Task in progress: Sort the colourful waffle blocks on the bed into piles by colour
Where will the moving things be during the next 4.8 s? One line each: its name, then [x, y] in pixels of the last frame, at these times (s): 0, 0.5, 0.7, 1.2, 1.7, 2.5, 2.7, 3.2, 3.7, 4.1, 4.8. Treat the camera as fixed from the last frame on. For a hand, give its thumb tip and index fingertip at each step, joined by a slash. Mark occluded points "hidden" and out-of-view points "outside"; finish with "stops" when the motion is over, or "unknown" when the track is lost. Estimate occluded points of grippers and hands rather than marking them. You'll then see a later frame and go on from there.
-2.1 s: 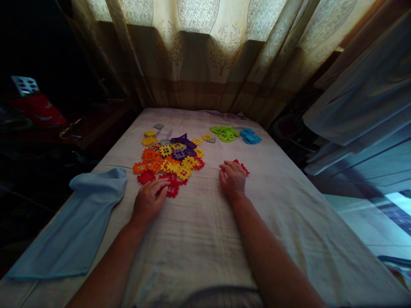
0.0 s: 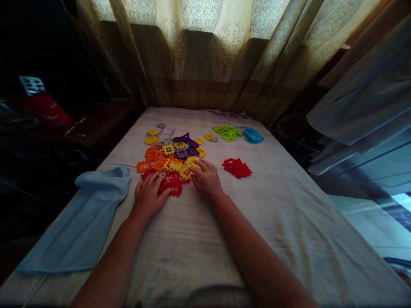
red waffle block: [184, 179] [184, 179] [186, 177] [189, 175] [235, 158] [250, 168] stops
red waffle block: [175, 189] [182, 192] [184, 193] [184, 193] [185, 192] [187, 193] [187, 193] [187, 192] [187, 192] [203, 173] [240, 168]
left hand: [166, 188]/[164, 177] [173, 192]/[172, 180] [175, 192]/[173, 180] [176, 192]/[174, 181] [175, 193]/[175, 181] [179, 194]/[176, 181] [180, 194]/[177, 181] [179, 194]/[176, 181] [178, 193]/[176, 182] [178, 193]/[177, 183] [178, 195]/[182, 188]
right hand: [194, 175]/[189, 170] [201, 174]/[198, 169] [192, 182]/[189, 176] [193, 180]/[191, 178] [233, 163]/[233, 162] [206, 173]/[203, 172] [199, 178]/[197, 178] [185, 201]/[188, 182] [186, 203]/[188, 187] [202, 181]/[206, 170] [235, 167]/[241, 159]

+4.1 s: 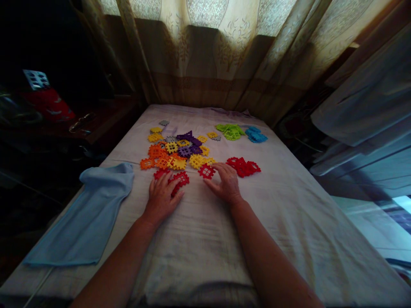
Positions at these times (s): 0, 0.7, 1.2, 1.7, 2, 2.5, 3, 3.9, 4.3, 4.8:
red waffle block: [207, 171] [244, 167] hidden hidden hidden hidden hidden hidden hidden hidden
red waffle block: [182, 179] [185, 180] [189, 183] [190, 183] [193, 184] [224, 161] [247, 165] hidden hidden hidden
left hand: [181, 191]/[180, 180] [181, 192]/[185, 185] [184, 194]/[189, 190] [185, 195]/[192, 187] [184, 195]/[189, 181] [184, 197]/[187, 182] [184, 196]/[185, 182] [184, 194]/[186, 178] stops
right hand: [205, 179]/[210, 168] [238, 166]/[245, 157] [196, 189]/[195, 176] [193, 192]/[191, 184] [194, 190]/[193, 181] [225, 168]/[228, 160] [244, 166]/[250, 162] [203, 180]/[201, 179] [195, 186]/[191, 180] [190, 189]/[186, 180]

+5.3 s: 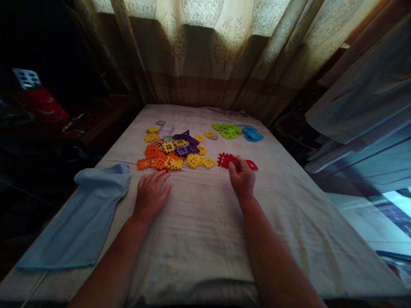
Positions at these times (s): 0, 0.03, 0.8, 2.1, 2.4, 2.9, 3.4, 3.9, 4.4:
solid red waffle block: [161, 174] [164, 175] [174, 176] [190, 180] [218, 166] [233, 161] hidden hidden hidden
pile of red waffle blocks: [241, 163] [241, 163] [241, 163] [241, 163] [241, 163] [237, 162] [253, 155] [266, 151] [269, 149]
left hand: [169, 184]/[171, 174] [168, 184]/[169, 174] [180, 192]/[185, 185] [173, 185]/[177, 181] stops
right hand: [230, 164]/[230, 157] [234, 163]/[234, 157] [208, 175]/[203, 173] [195, 179]/[194, 184] [225, 161]/[221, 167] [229, 166]/[237, 156] [233, 159]/[233, 153] [250, 147]/[251, 146] [240, 147]/[239, 146]

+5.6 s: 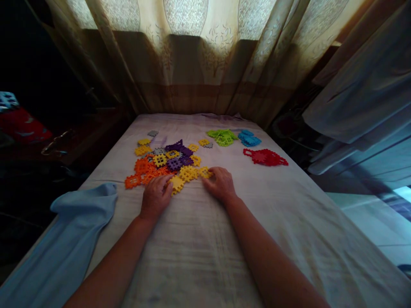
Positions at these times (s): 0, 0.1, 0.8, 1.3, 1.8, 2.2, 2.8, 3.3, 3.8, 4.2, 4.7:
yellow waffle block: [205, 173] [208, 171] [217, 167] [217, 168] [217, 168] [217, 168] [217, 168] [217, 168] hidden hidden hidden
yellow waffle block: [187, 173] [187, 173] [187, 173] [187, 172] [186, 172] [187, 171] [217, 162] [219, 165] [215, 164] stops
left hand: [171, 183]/[173, 176] [170, 184]/[172, 177] [177, 189]/[174, 178] [177, 189]/[175, 178] [177, 190]/[176, 178] [177, 189]/[176, 179] [177, 190]/[176, 179] [176, 191]/[176, 179] [178, 189]/[173, 179] [169, 185]/[173, 178] [167, 185]/[174, 179]
right hand: [204, 178]/[207, 172] [208, 175]/[211, 170] [217, 173]/[219, 167] [187, 179]/[190, 172] [187, 180]/[189, 177] [187, 179]/[190, 176] [219, 167]/[221, 166] [222, 166]/[224, 165] [200, 173]/[197, 173] [178, 189]/[183, 185] [179, 192]/[182, 180]

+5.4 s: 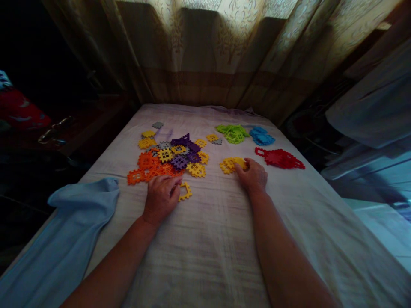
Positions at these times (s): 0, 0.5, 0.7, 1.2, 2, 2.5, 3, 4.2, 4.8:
yellow square frame block: [184, 192] [184, 192] [184, 192] [183, 193] [235, 166] [238, 166] [236, 167] [236, 167] hidden
yellow waffle block: [196, 169] [196, 169] [196, 169] [196, 169] [196, 169] [196, 169] [194, 169] [193, 176] [206, 166]
left hand: [177, 186]/[181, 180] [175, 183]/[179, 178] [169, 179]/[173, 174] [159, 174]/[163, 171] stops
right hand: [236, 164]/[244, 160] [232, 163]/[231, 159] [203, 174]/[200, 174] [186, 202]/[182, 190] [229, 171]/[231, 164] [233, 172]/[234, 166] [194, 182]/[193, 168] [196, 185]/[192, 177] [207, 174]/[207, 163]

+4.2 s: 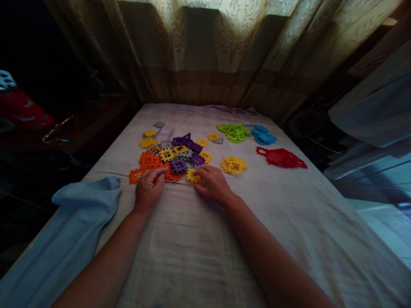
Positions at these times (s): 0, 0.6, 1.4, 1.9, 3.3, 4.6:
yellow waffle block: [194, 175] [207, 165] [238, 166] [237, 167] hidden hidden
yellow waffle block: hidden [199, 179] [199, 179] [199, 180] [239, 166] [239, 170]
right hand: [196, 185]/[193, 177] [208, 173]/[208, 162] [239, 172]/[243, 163] [203, 184]/[200, 175] [245, 159]/[241, 160] [198, 170]/[197, 168]

